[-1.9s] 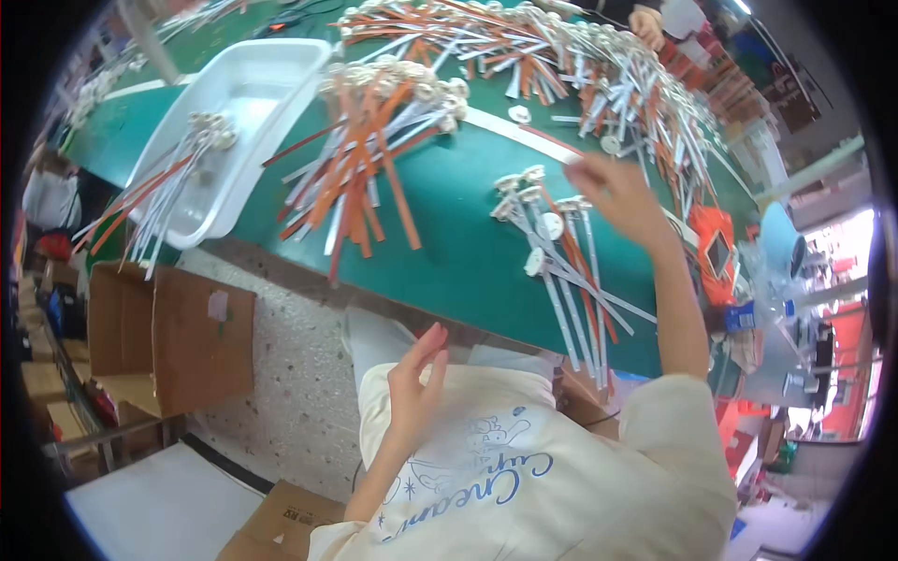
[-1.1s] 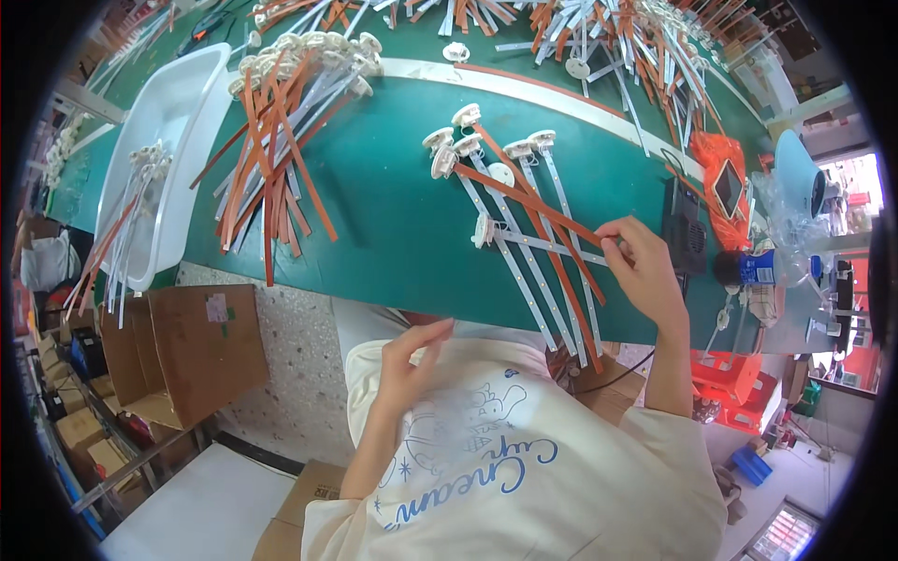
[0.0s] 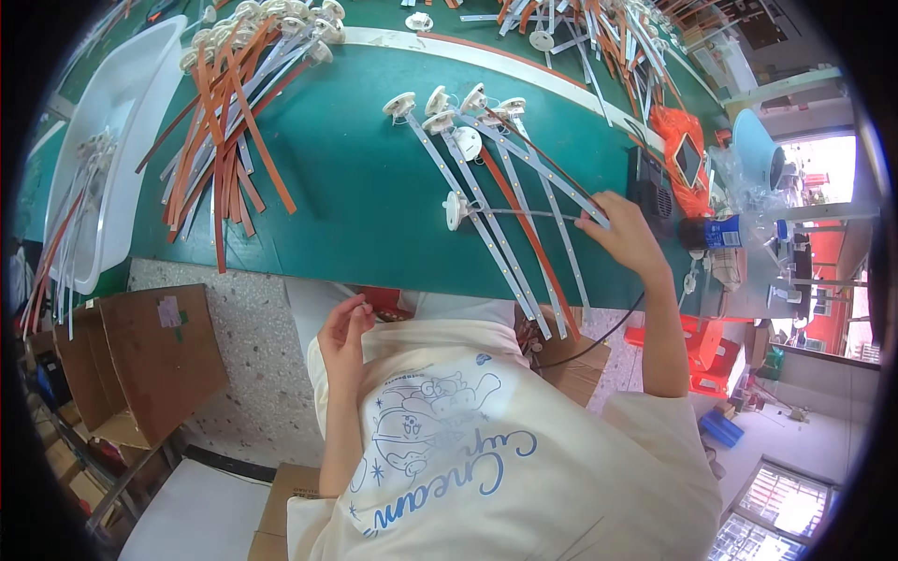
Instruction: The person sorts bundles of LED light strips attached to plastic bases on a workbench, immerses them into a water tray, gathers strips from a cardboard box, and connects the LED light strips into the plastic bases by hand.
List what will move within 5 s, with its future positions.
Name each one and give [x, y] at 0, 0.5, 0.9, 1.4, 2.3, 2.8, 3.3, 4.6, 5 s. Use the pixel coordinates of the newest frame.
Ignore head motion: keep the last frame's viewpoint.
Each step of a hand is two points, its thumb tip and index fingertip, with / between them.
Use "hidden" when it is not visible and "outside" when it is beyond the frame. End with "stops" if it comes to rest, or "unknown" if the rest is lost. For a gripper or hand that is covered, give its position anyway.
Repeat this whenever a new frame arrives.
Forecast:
bunch of LED strips with white bases: [502, 189] [505, 187] [502, 184] [493, 179] [490, 177] [489, 178] [496, 171] [288, 121] [288, 121]
left hand: [358, 308]/[362, 297] [356, 309]/[360, 297] [359, 308]/[362, 299] [356, 309]/[360, 298] [355, 310]/[359, 300] [352, 311]/[357, 300] [233, 304]/[231, 283] [63, 224]/[69, 228] [34, 216]/[48, 205]
right hand: [582, 223]/[591, 205] [575, 227]/[579, 205] [554, 219]/[565, 211] [532, 216]/[546, 212] [510, 231]/[544, 188] [507, 236]/[542, 185] [516, 235]/[537, 204] [97, 227]/[106, 213] [44, 253]/[51, 241]

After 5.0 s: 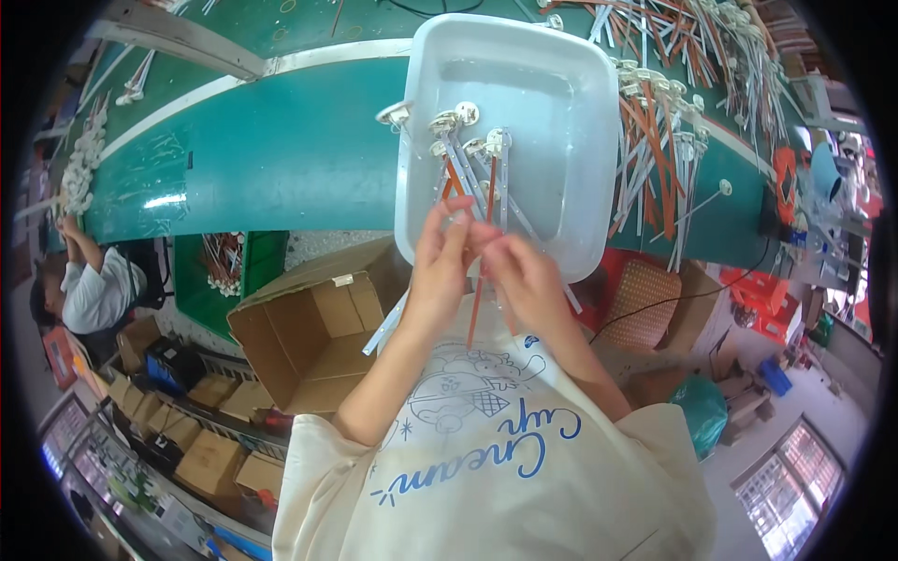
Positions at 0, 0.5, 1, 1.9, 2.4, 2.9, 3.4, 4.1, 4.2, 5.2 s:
bunch of orange and white LED strips: [474, 189] [476, 207] [530, 202] stops
single LED strip with white base: [442, 203] [415, 219] [461, 208] [704, 252] [717, 248] [712, 246] [713, 277] [752, 218] [765, 249] [770, 291]
left hand: [464, 218]/[472, 202] [417, 205]/[440, 196] [469, 189]/[493, 187] [712, 237]/[722, 207] [669, 316]/[674, 278] outside [648, 344]/[663, 261] [687, 252]/[697, 234] [691, 253]/[699, 230] [704, 272]/[715, 244]
right hand: [492, 258]/[496, 243] [497, 225]/[512, 205] [561, 218]/[561, 208] [696, 275]/[693, 260] [721, 256]/[721, 239] [713, 253]/[716, 239] [718, 275]/[721, 263] [740, 247]/[746, 225] [735, 258]/[743, 235] [742, 274]/[760, 264]

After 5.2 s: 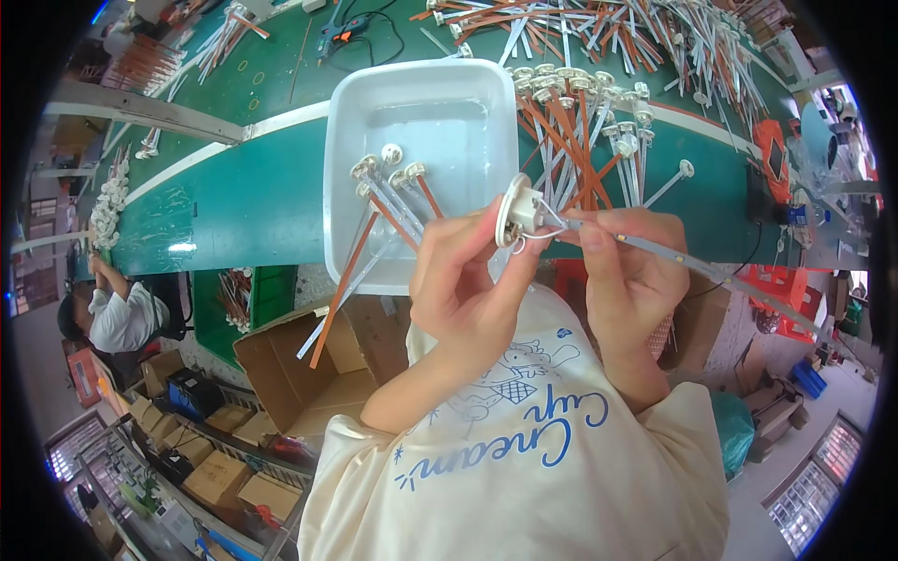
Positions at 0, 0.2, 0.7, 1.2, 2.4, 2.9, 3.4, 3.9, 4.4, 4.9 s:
bunch of orange and white LED strips: [389, 217] [389, 217] [389, 217] [389, 217] [408, 229] [410, 234] [417, 228] stops
single LED strip with white base: [645, 248] [662, 259] [670, 255] [663, 257] [636, 175] hidden hidden hidden hidden hidden
left hand: [535, 245]/[499, 203] [546, 251]/[513, 209] [535, 232]/[514, 198] [537, 227]/[523, 188] [356, 291]/[338, 273] [370, 293]/[367, 283] [371, 307]/[371, 288] [368, 304]/[368, 285] [354, 291]/[357, 271] [344, 285]/[347, 266]
right hand: [585, 235]/[605, 212] [595, 240]/[621, 224] [576, 227]/[583, 216] [574, 225]/[574, 208] [632, 157]/[626, 145] [465, 223]/[464, 200] [461, 212]/[459, 194] [464, 210]/[465, 188] [426, 245]/[441, 236] [440, 223]/[455, 223]

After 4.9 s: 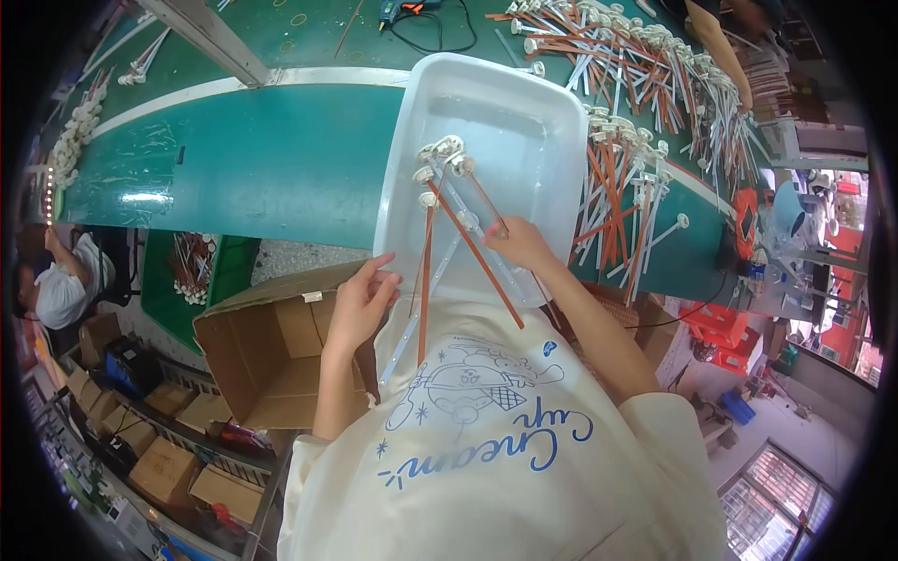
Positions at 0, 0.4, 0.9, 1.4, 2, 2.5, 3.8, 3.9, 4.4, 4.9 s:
bunch of orange and white LED strips: [463, 227] [464, 225] [463, 231] [454, 230] [441, 233] [446, 216] [675, 214] [673, 212] [612, 186] [605, 179]
right hand: [489, 229]/[498, 230] [482, 227]/[493, 234] [475, 239]/[480, 243] [444, 249]/[451, 253] [418, 241]/[426, 241] [433, 204]/[432, 208] [659, 219]/[653, 218] [656, 214]/[650, 213] [602, 189]/[609, 185] [601, 190]/[594, 191]

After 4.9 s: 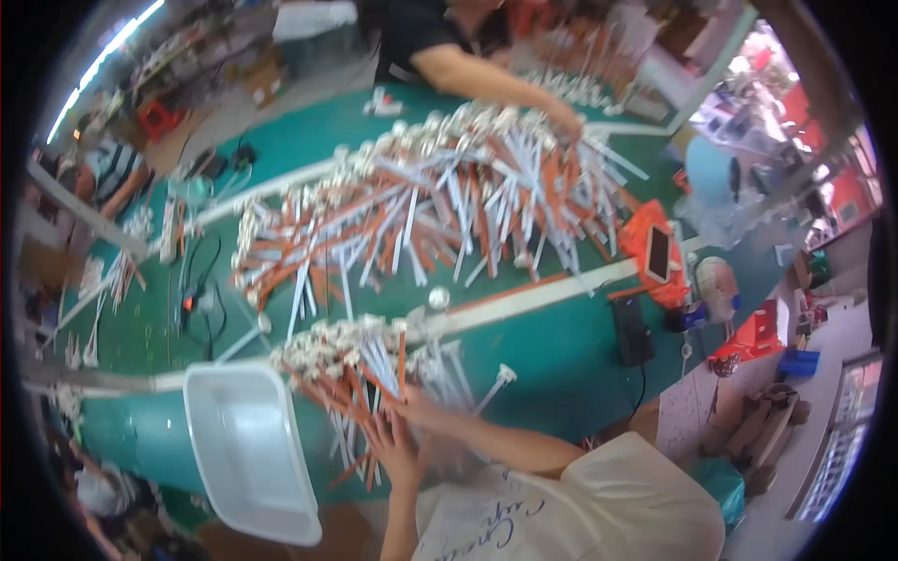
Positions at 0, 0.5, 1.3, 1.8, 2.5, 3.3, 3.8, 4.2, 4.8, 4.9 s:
pile of orange and white LED strips: [351, 393] [361, 396] [384, 388] [343, 393] hidden hidden hidden hidden hidden hidden
handful of LED strips with white bases: hidden hidden hidden hidden hidden [594, 470] [583, 462] [583, 449] [574, 450] [573, 450]
left hand: [426, 433]/[391, 409] [342, 412]/[301, 404] [390, 412]/[339, 386] [386, 406]/[349, 381] [517, 418]/[502, 396] [601, 457]/[596, 460] [588, 456]/[589, 458] [585, 449]/[587, 452] [574, 448]/[571, 443] [577, 444]/[574, 439]
right hand: [384, 394]/[385, 394] [497, 408]/[505, 400] [428, 410]/[435, 385] [662, 455]/[660, 451] [602, 445]/[600, 445] [592, 492]/[590, 482] [599, 423]/[601, 409] [581, 435]/[575, 434] [583, 441]/[577, 441] [592, 431]/[584, 434]

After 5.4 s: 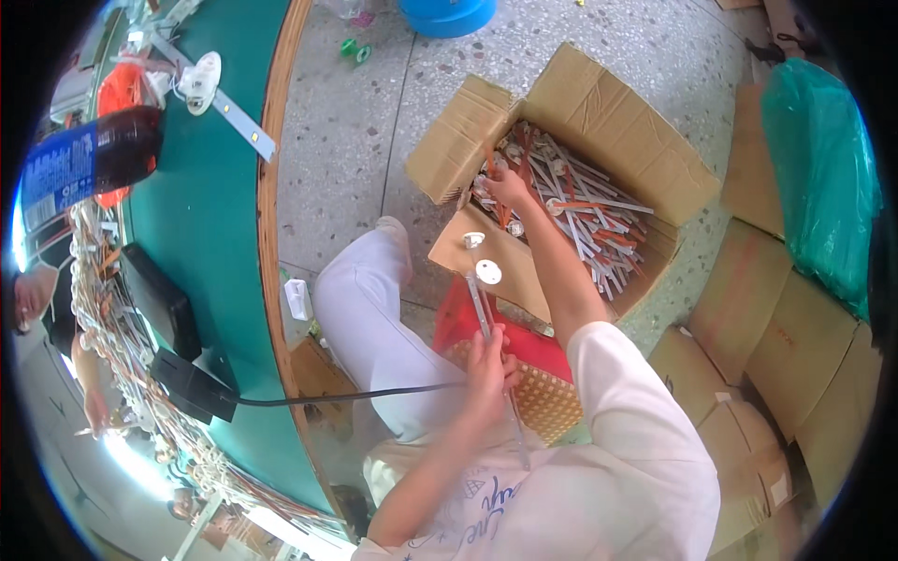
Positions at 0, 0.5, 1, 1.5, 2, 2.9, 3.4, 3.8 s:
handful of LED strips with white bases: [488, 330] [490, 301] [481, 315] [456, 300] [478, 303] [494, 297] [487, 305] [506, 302]
left hand: [497, 326]/[505, 325] [520, 322]/[504, 308] [492, 319]/[502, 326] [477, 295]/[483, 302] [491, 311]/[504, 311] [497, 308]/[514, 308] [505, 307]/[510, 307] [515, 312]/[521, 320]
right hand: [481, 181]/[493, 173] [514, 327]/[511, 308] [476, 181]/[478, 180] [517, 295]/[506, 292] [579, 206]/[576, 192] [559, 220]/[562, 216] [569, 278]/[572, 275] [549, 279]/[546, 270]

